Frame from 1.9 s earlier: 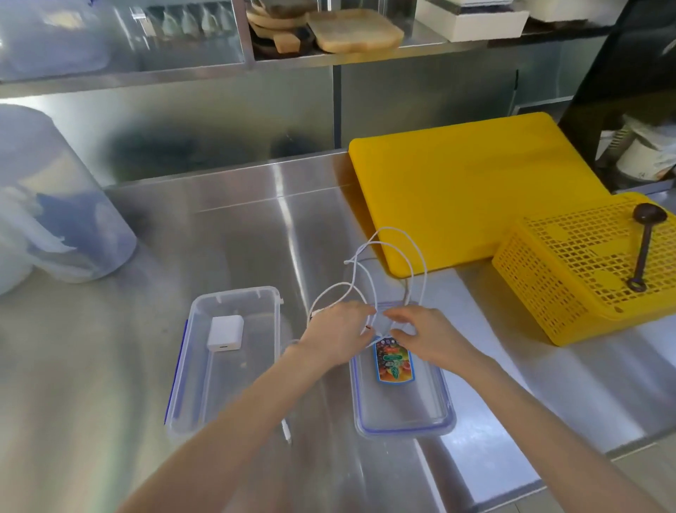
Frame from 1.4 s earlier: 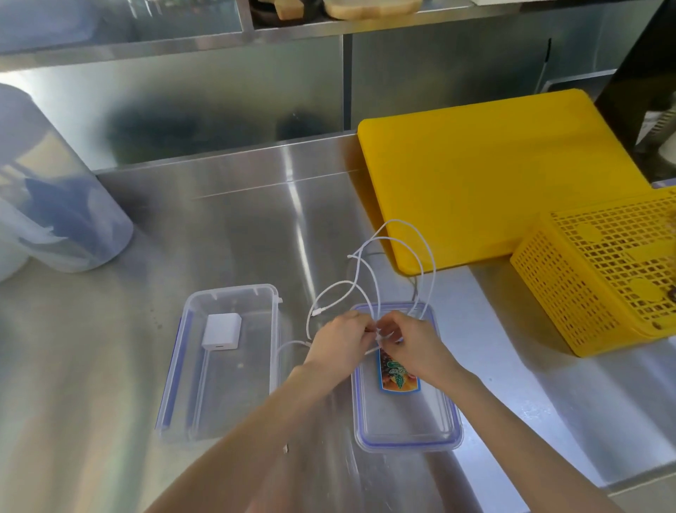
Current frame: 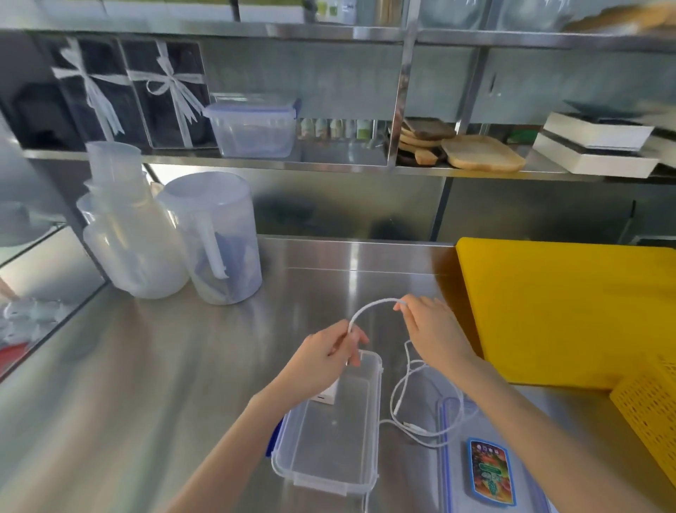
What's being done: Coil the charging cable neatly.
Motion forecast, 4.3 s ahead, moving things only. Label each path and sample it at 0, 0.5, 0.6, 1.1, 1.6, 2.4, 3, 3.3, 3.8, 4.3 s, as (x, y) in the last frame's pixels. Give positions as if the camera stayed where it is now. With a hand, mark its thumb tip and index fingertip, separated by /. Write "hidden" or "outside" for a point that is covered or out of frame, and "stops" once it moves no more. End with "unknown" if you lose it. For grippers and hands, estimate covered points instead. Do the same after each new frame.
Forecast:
white charging cable: (405, 354) (389, 331) (395, 328) (393, 378) (409, 394) (393, 338) (376, 340) (377, 342) (368, 384) (387, 385)
left hand: (355, 327)/(369, 344) (272, 239)/(279, 243) (242, 228)/(251, 230) (337, 301)/(355, 313) (376, 338)/(366, 369) (333, 306)/(323, 328) (295, 289)/(287, 292) (295, 294)/(305, 304) (363, 324)/(374, 351) (381, 346)/(383, 381)
right hand: (396, 301)/(392, 297) (384, 318)/(387, 343) (395, 326)/(398, 349) (370, 336)/(363, 335) (372, 332)/(368, 328) (403, 340)/(400, 343) (394, 363)/(393, 351) (409, 365)/(410, 358) (378, 389)/(366, 380) (376, 365)/(378, 348)

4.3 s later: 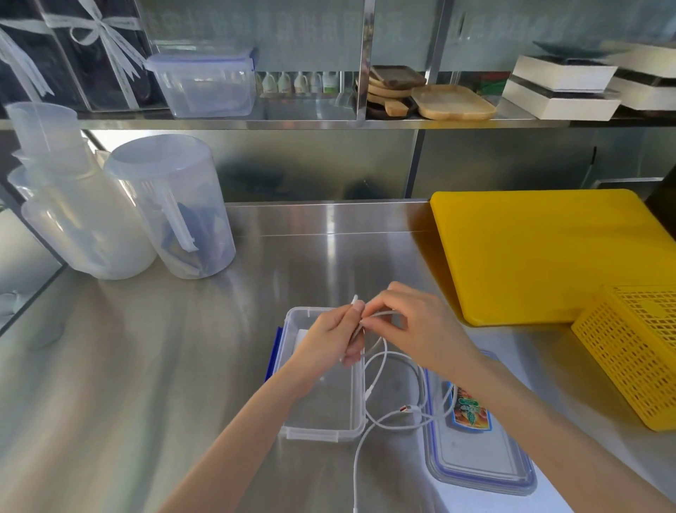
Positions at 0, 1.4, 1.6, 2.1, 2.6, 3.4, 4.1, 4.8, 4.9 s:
white charging cable: (370, 333) (353, 337) (356, 341) (347, 338) (349, 330) (356, 333) (347, 322) (325, 276) (336, 280)
left hand: (362, 299)/(365, 332) (331, 296)/(334, 326) (337, 298)/(339, 331) (343, 318)/(330, 334) (330, 292)/(331, 318) (342, 304)/(354, 322) (299, 293)/(302, 316) (275, 264)/(278, 285) (292, 266)/(294, 287)
right hand: (358, 317)/(359, 301) (367, 327)/(347, 322) (368, 331)/(352, 324) (395, 303)/(385, 299) (369, 308)/(354, 312) (353, 341)/(358, 316) (419, 272)/(403, 308) (392, 300)/(379, 292) (385, 293)/(369, 289)

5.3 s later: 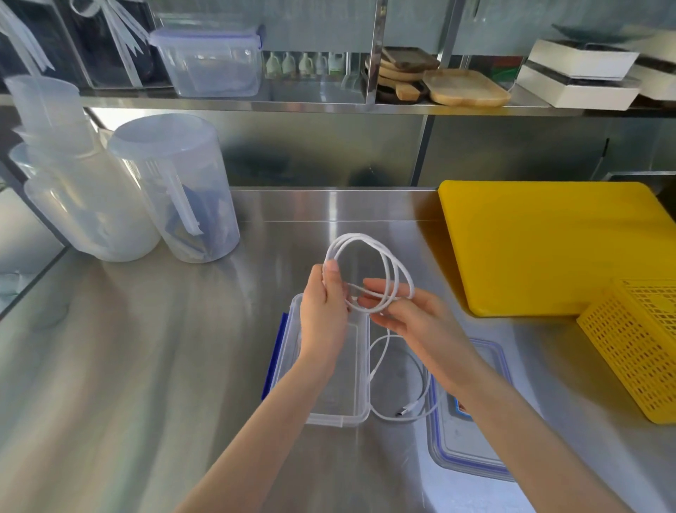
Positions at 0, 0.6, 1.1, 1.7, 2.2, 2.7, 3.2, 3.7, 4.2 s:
white charging cable: (367, 272) (369, 286) (370, 299) (383, 285) (363, 298) (371, 308) (376, 327) (376, 334) (358, 330)
left hand: (329, 258)/(341, 288) (331, 271)/(342, 298) (344, 289)/(355, 291) (369, 288)/(363, 284) (340, 285)/(356, 301) (280, 261)/(290, 268) (286, 282)/(309, 286) (357, 304)/(357, 338) (339, 297)/(328, 336)
right hand: (376, 295)/(357, 284) (378, 301)/(367, 286) (377, 301)/(363, 297) (389, 278)/(383, 279) (378, 282)/(367, 288) (402, 278)/(392, 291) (398, 293)/(383, 305) (376, 291)/(367, 293) (378, 303)/(373, 306)

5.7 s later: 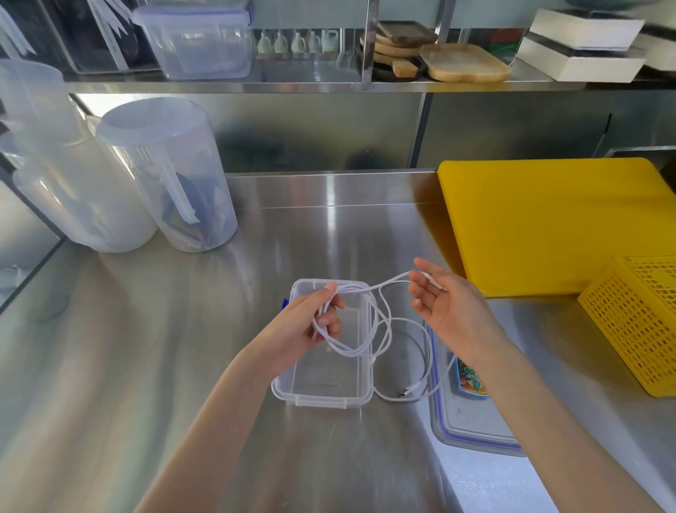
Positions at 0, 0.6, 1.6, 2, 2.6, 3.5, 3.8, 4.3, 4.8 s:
white charging cable: (354, 317) (357, 314) (354, 298) (354, 308) (360, 313) (335, 290) (358, 294) (348, 298) (345, 298)
left hand: (336, 283)/(344, 306) (327, 277)/(340, 297) (317, 256)/(338, 287) (322, 258)/(321, 293) (339, 291)/(351, 295) (303, 264)/(320, 271) (326, 270)/(342, 283) (323, 276)/(332, 296) (320, 271)/(332, 287)
right hand: (426, 270)/(415, 258) (437, 245)/(428, 240) (374, 289)/(366, 293) (407, 263)/(386, 265) (437, 251)/(416, 258) (383, 308)/(380, 302) (376, 300)/(361, 292) (392, 282)/(383, 280) (366, 312)/(368, 296)

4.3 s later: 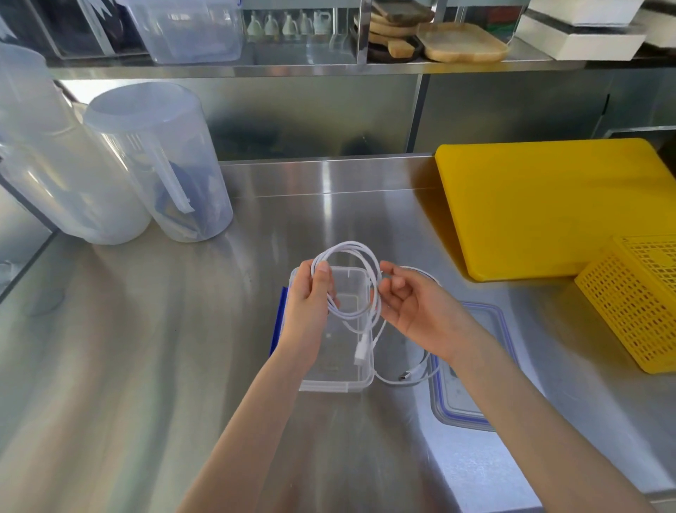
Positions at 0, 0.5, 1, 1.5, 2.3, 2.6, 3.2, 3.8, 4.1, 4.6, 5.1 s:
white charging cable: (348, 283) (345, 284) (353, 286) (355, 280) (356, 286) (357, 282) (362, 280) (353, 282) (355, 288) (313, 283) (330, 314)
left hand: (322, 262)/(332, 282) (319, 257)/(332, 273) (331, 265)/(340, 285) (328, 268)/(341, 287) (330, 272)/(343, 289) (337, 271)/(349, 280) (341, 264)/(353, 278) (325, 271)/(338, 288) (330, 279)/(341, 296) (284, 275)/(297, 287) (305, 299)/(306, 294)
right hand: (391, 267)/(383, 264) (366, 297)/(368, 281) (359, 290)/(368, 311) (380, 280)/(370, 285) (380, 290)/(366, 288) (379, 287)/(367, 281) (383, 287)/(372, 279) (374, 285)/(361, 266) (373, 292)/(359, 279) (359, 287)/(351, 281) (346, 310)/(347, 300)

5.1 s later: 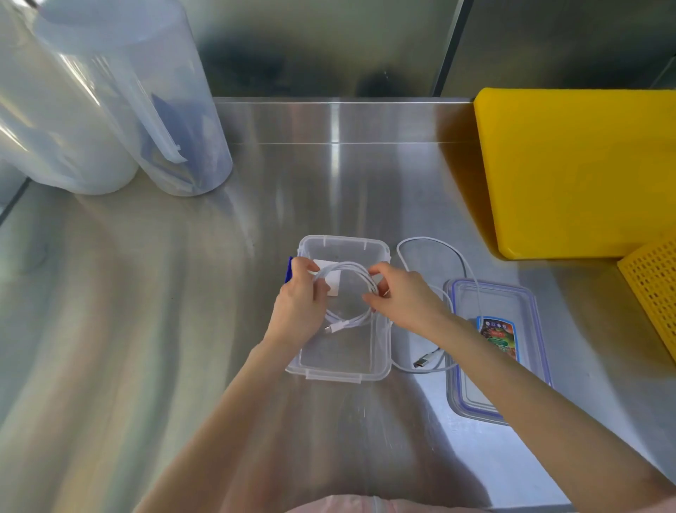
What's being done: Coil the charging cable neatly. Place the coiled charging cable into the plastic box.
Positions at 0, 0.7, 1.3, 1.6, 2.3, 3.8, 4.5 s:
white charging cable: (344, 295) (343, 327) (352, 324) stops
white charging cable: (435, 301) (435, 301) (435, 301) (435, 301) (440, 297) (415, 265) (438, 242)
left hand: (316, 277)/(317, 271) (309, 303)/(316, 292) (339, 297)/(340, 287) (388, 277)/(387, 270) (424, 279)/(420, 270) (338, 207)/(360, 216) (325, 214)/(344, 236)
right hand: (363, 292)/(363, 279) (371, 304)/(359, 298) (373, 297)/(356, 271) (435, 292)/(426, 274) (454, 280)/(447, 277) (392, 289)/(390, 323) (491, 247)/(469, 257)

